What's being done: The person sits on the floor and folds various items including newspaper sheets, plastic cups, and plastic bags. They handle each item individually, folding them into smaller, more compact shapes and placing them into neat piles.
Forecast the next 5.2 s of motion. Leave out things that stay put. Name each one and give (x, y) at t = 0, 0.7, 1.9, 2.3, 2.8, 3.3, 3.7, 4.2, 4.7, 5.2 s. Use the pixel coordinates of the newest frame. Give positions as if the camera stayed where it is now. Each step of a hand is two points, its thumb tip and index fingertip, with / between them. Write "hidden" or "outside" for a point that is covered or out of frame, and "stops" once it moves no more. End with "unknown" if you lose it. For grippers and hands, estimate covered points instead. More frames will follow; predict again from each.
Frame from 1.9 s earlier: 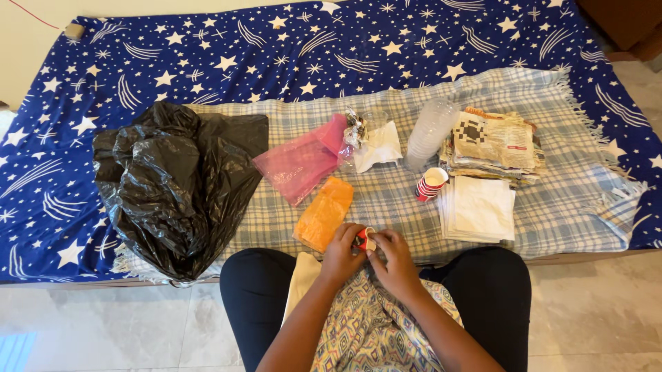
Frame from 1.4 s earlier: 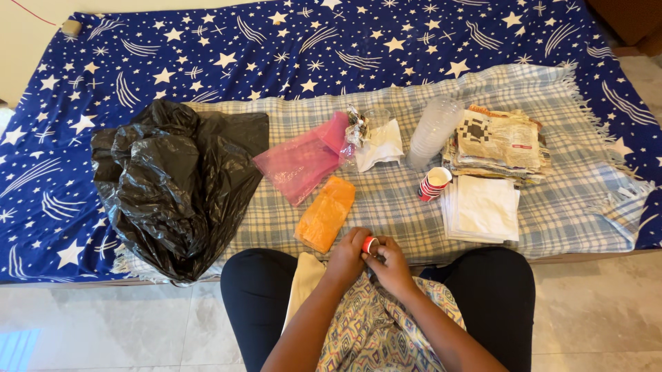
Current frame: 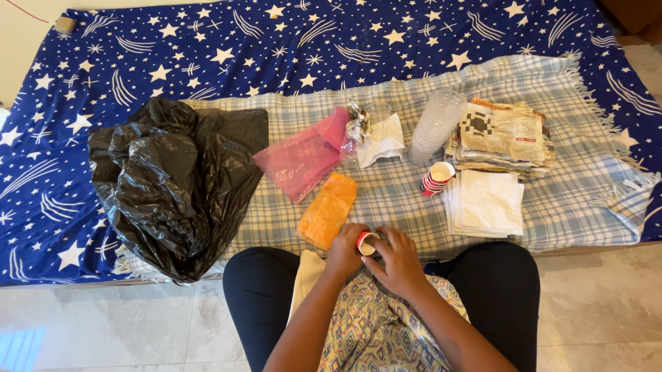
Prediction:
red paper cup: (366, 244) (372, 246) (446, 169) (444, 172) (440, 174) (431, 176) (431, 173) (439, 173) stops
crumpled newspaper piece with small pictures: (357, 122) (357, 122) (357, 122) (357, 122) (357, 122) (357, 122) (357, 122) (357, 122) (355, 125) (372, 137)
left hand: (368, 246)/(366, 229) (370, 253)/(371, 231) (375, 243)/(366, 215) (374, 242)/(366, 215) (374, 242)/(366, 215) (374, 242)/(366, 216) (374, 241)/(366, 215) stops
right hand: (364, 259)/(369, 238) (366, 256)/(374, 233) (438, 177)/(446, 151) (434, 182)/(446, 157) (434, 185)/(440, 160) (422, 185)/(437, 156) (419, 181)/(437, 153) (371, 168)/(377, 146) (369, 133)/(369, 132) (388, 169)/(387, 149)

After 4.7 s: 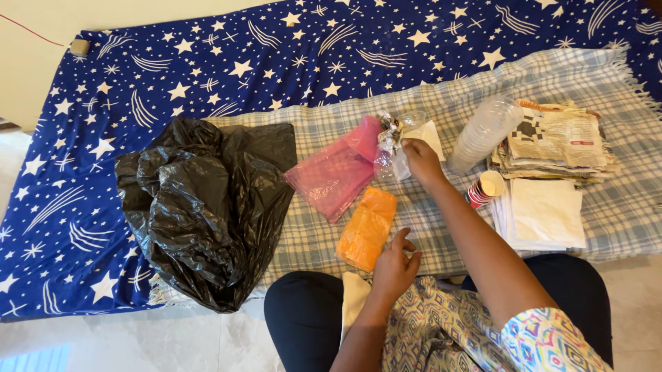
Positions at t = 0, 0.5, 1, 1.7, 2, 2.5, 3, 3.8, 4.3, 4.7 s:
crumpled newspaper piece with small pictures: (389, 135) (419, 155) (413, 235) (415, 239) (413, 237) (411, 230) (409, 237) (409, 244) (410, 237) (412, 234)
left hand: (418, 255)/(408, 230) (418, 256)/(405, 230) (414, 258)/(400, 229) (420, 269)/(407, 241) (410, 259)/(401, 241) (395, 254)/(389, 232) (414, 258)/(400, 237) (386, 247)/(385, 232) (374, 241)/(368, 231) (383, 249)/(364, 234)
right hand: (404, 143)/(403, 141) (436, 187)/(434, 165) (426, 273)/(423, 251) (423, 261)/(424, 244) (433, 250)/(428, 248) (432, 250)/(431, 248) (426, 259)/(419, 249) (446, 244)/(441, 235) (450, 240)/(450, 227) (448, 240)/(458, 225)

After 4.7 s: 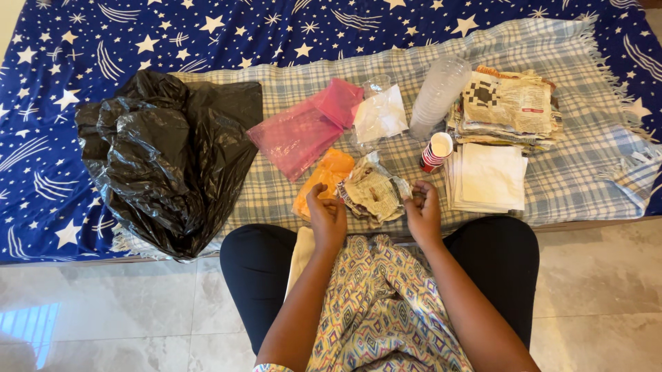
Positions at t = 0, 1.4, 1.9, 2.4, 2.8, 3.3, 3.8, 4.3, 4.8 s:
crumpled newspaper piece with small pictures: (372, 191) (350, 181) (371, 187) (367, 205) (366, 207) (374, 211) (370, 218) (377, 215) (356, 223)
left hand: (340, 202)/(322, 186) (345, 199)/(334, 189) (367, 217)/(341, 183) (347, 206)/(343, 183) (342, 201)/(332, 177) (335, 199)/(321, 171) (346, 205)/(350, 201) (346, 204)/(353, 200) (330, 202)/(336, 200)
right hand: (405, 197)/(415, 184) (384, 210)/(400, 181) (376, 226)/(391, 197) (388, 213)/(387, 204) (391, 212)/(392, 197) (401, 209)/(397, 201) (390, 214)/(393, 198) (408, 198)/(402, 194) (403, 199)/(404, 193)

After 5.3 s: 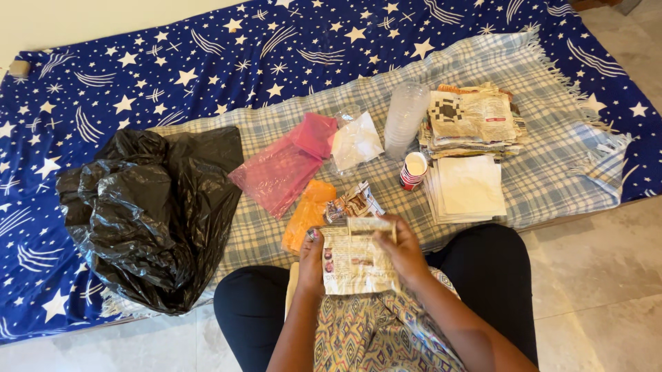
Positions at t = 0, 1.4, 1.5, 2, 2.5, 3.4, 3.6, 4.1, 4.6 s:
crumpled newspaper piece with small pictures: (358, 258) (473, 112) (471, 115) (466, 120) stops
newspaper piece with colourful adverts: (353, 207) (353, 207) (353, 207) (353, 207) (353, 207) (347, 218) (346, 221) (345, 216) (341, 214)
left hand: (317, 232)/(327, 232) (317, 230)/(325, 230) (317, 231)/(325, 230) (320, 229)/(325, 231) (330, 230)/(333, 232) (341, 243)/(333, 231) (339, 249)/(332, 229) (340, 247)/(326, 217) (341, 243)/(335, 226)
right hand: (375, 233)/(376, 221) (506, 112)/(530, 96) (501, 110)/(520, 94) (434, 151)/(443, 121) (440, 141)/(447, 113) (359, 257)/(360, 233) (355, 259)/(359, 229) (362, 244)/(360, 235) (360, 248)/(359, 233)

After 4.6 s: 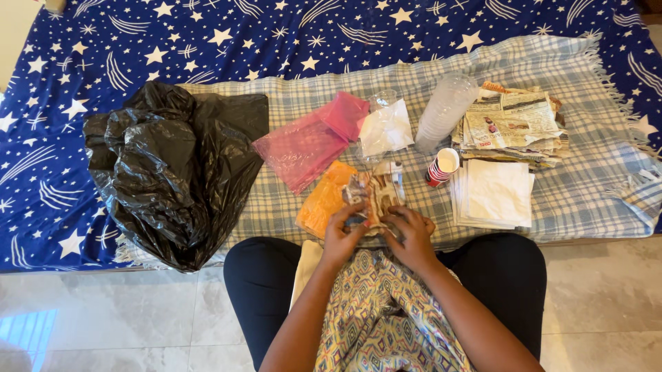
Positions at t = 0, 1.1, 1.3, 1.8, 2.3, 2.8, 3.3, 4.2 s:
newspaper piece with colourful adverts: (374, 196) (383, 230) (377, 240) (386, 240) (382, 235) (380, 235) (380, 230) (375, 225)
left hand: (365, 226)/(361, 208) (371, 237)/(356, 214) (371, 241)/(375, 226) (349, 221)/(353, 220) (347, 224)/(354, 209) (337, 217)/(356, 216) (374, 238)/(377, 227) (354, 219)/(360, 213)
right hand: (383, 233)/(384, 219) (402, 232)/(399, 219) (390, 250)/(388, 233) (417, 221)/(410, 220) (408, 221)/(403, 228) (408, 224)/(401, 226) (395, 239)/(396, 221) (409, 224)/(406, 213)

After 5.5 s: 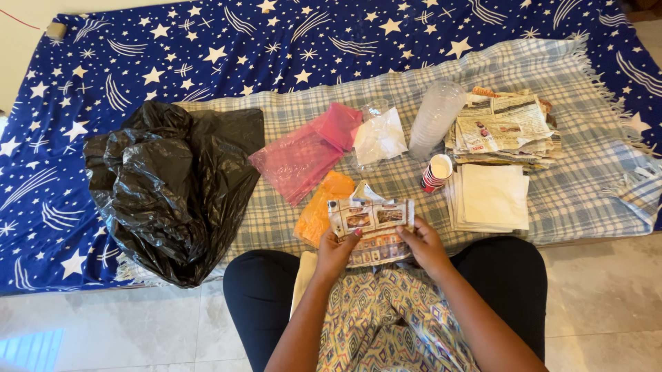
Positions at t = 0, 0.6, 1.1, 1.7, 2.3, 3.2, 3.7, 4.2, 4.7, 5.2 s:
newspaper piece with colourful adverts: (372, 230) (385, 225) (386, 224) (372, 229) (413, 206) (504, 121) stops
pale newspaper piece with plain text: (365, 192) (365, 192) (365, 192) (365, 192) (365, 192) (365, 192) (365, 192) (368, 218) (365, 227) (378, 224)
left hand: (358, 231)/(358, 223) (351, 227)/(357, 222) (361, 231)/(362, 228) (356, 231)/(358, 227) (333, 220)/(347, 215) (344, 224)/(353, 216) (344, 224)/(354, 216) (345, 224)/(344, 216) (375, 248)/(374, 235) (369, 240)/(368, 232)
right hand: (398, 228)/(395, 226) (418, 217)/(411, 208) (424, 215)/(415, 212) (405, 226)/(399, 223) (457, 209)/(448, 204) (526, 137)/(559, 126) (524, 172)/(544, 166) (402, 228)/(416, 210) (402, 225)/(406, 217) (421, 215)/(419, 215)

